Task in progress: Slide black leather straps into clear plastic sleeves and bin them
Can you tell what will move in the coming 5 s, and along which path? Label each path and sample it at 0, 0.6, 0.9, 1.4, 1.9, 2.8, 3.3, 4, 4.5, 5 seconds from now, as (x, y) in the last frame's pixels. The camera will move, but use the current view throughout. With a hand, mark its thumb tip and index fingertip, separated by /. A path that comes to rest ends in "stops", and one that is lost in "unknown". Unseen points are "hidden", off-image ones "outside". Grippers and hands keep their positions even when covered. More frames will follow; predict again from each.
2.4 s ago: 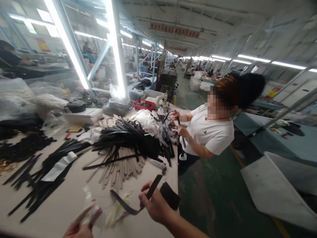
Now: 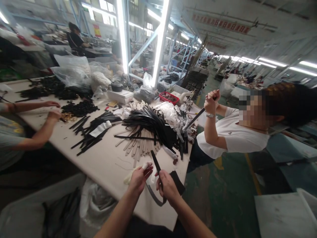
black leather strap: (162, 200) (159, 188) (159, 188) (159, 187) (154, 190) (151, 181) (155, 185) (156, 184) stops
clear plastic sleeve: (150, 177) (146, 157) (146, 156) (146, 158) (137, 160) (136, 158) (144, 162) (143, 160) (143, 168) (146, 167)
left hand: (148, 165)/(148, 164) (146, 154)/(148, 154) (145, 154)/(148, 154) (146, 156)/(149, 156) (144, 166)/(148, 170) (149, 167)/(152, 169) (147, 162)/(151, 161) (152, 167)/(157, 172) (152, 172)/(157, 175) (154, 172)/(158, 172)
right hand: (161, 171)/(155, 177) (159, 180)/(156, 187) (159, 180)/(155, 187) (159, 181)/(156, 188) (152, 179)/(149, 188) (149, 178)/(150, 186) (152, 176)/(151, 183) (153, 179)/(152, 186) (151, 178)/(152, 188) (155, 181)/(155, 190)

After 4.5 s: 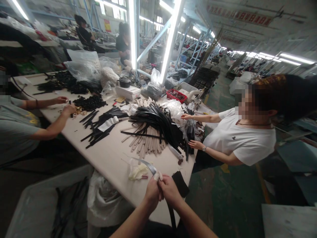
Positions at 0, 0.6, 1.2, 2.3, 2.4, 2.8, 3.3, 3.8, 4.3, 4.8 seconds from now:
black leather strap: (162, 186) (164, 186) (165, 190) (161, 189) (164, 191) (159, 183) (155, 184) (160, 178) (116, 181) (68, 205)
clear plastic sleeve: (150, 167) (152, 167) (155, 170) (153, 160) (156, 161) (156, 162) (155, 162) (160, 161) (120, 156) (68, 201)
left hand: (159, 172)/(163, 175) (160, 172)/(164, 173) (161, 177)/(165, 178) (160, 169)/(165, 167) (155, 160)/(160, 156) (158, 164)/(162, 163) (162, 165)/(162, 164) (162, 167)/(163, 167) (123, 180)/(123, 177) (75, 191)/(73, 190)
right hand: (157, 179)/(157, 188) (161, 182)/(160, 190) (161, 183)/(160, 187) (158, 175)/(155, 181) (160, 177)/(155, 184) (159, 172)/(153, 177) (162, 161)/(162, 153) (157, 145)/(156, 149) (157, 142)/(155, 134) (155, 139)/(156, 136)

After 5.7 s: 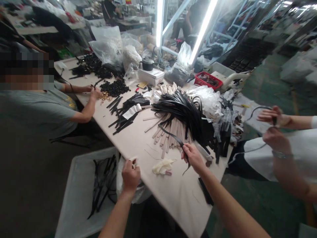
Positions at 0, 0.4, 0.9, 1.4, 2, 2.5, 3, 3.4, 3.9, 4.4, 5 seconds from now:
black leather strap: (183, 147) (188, 178) (201, 173) (208, 209) (209, 200) (210, 199) (197, 215) (203, 218) (207, 223) (191, 200) (189, 197)
clear plastic sleeve: (133, 161) (170, 164) (199, 169) (194, 186) (195, 186) (192, 172) (184, 168) (185, 178) (191, 189) (182, 179) (177, 168)
left hand: (137, 163)/(137, 161) (171, 164)/(172, 166) (209, 176)/(203, 171) (191, 190)/(191, 184) (201, 199)/(202, 198) (194, 182)/(192, 182) (191, 172)/(191, 170) (195, 185)/(197, 182) (202, 197)/(201, 197) (195, 194)/(193, 190) (191, 190)/(190, 184)
right hand: (184, 149)/(182, 150) (189, 180)/(186, 178) (212, 168)/(204, 162) (208, 184)/(199, 182) (196, 172)/(195, 171) (207, 162)/(199, 164) (191, 187)/(189, 201) (195, 197)/(195, 210) (195, 215)/(194, 216) (194, 200)/(189, 205) (192, 202)/(187, 207)

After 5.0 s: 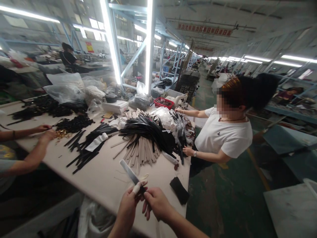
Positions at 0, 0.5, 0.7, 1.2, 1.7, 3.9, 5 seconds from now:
black leather strap: (146, 197) (151, 202) (153, 197) (155, 202) (155, 207) (160, 217) (153, 193)
clear plastic sleeve: (130, 173) (137, 176) (138, 171) (141, 177) (142, 189) (151, 195) (146, 172)
left hand: (140, 185)/(142, 183) (142, 178)/(145, 177) (149, 184)/(154, 187) (150, 186)/(154, 187) (143, 186)/(143, 184) unknown
right hand: (141, 193)/(141, 202) (144, 194)/(145, 202) (146, 190)/(147, 200) (149, 193)/(151, 205) (151, 202)/(150, 205) (156, 212)/(156, 216) (151, 185)/(149, 191)

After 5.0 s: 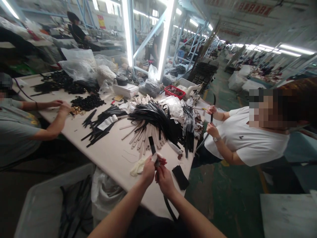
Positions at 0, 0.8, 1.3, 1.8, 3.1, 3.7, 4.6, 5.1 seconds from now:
black leather strap: (159, 175) (156, 182) (123, 162) (77, 186) hidden hidden hidden hidden
clear plastic sleeve: (155, 155) (156, 160) (128, 147) (79, 177) hidden hidden hidden hidden
black leather strap: hidden hidden hidden (166, 133) (174, 158) (166, 174) (153, 171) (148, 165)
clear plastic sleeve: hidden hidden hidden hidden (119, 160) (153, 171) (149, 164) (143, 163)
left hand: (156, 153)/(159, 156) (158, 162)/(159, 163) (129, 160)/(130, 159) (82, 183)/(79, 184) (115, 160)/(113, 161) (146, 182)/(143, 181) (149, 189)/(152, 196) (143, 197)/(146, 204)
right hand: (158, 168)/(155, 173) (154, 146)/(153, 149) (159, 149)/(158, 143) (166, 135)/(166, 134) (168, 148)/(167, 149) (159, 152)/(155, 153) (151, 138)/(148, 141) (146, 127)/(145, 130)

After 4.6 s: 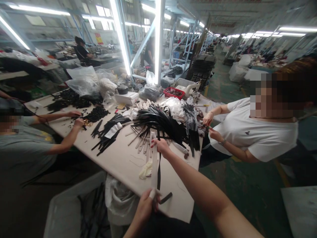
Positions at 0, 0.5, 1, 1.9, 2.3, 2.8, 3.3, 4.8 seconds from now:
black leather strap: (159, 172) (154, 167) (160, 173) (173, 188) (173, 195) (172, 194) (171, 195) (158, 183)
clear plastic sleeve: (155, 165) (149, 165) (147, 165) (158, 169) (155, 168) (155, 167) (153, 167) (141, 163)
left hand: (156, 189)/(160, 196) (152, 197)/(155, 204) (150, 196)/(151, 199) (161, 170)/(162, 169) (155, 167)/(156, 166) (156, 167)/(156, 167) (153, 167)/(153, 166) (152, 174)/(152, 176)
right hand: (154, 140)/(152, 143) (148, 130)/(148, 134) unknown

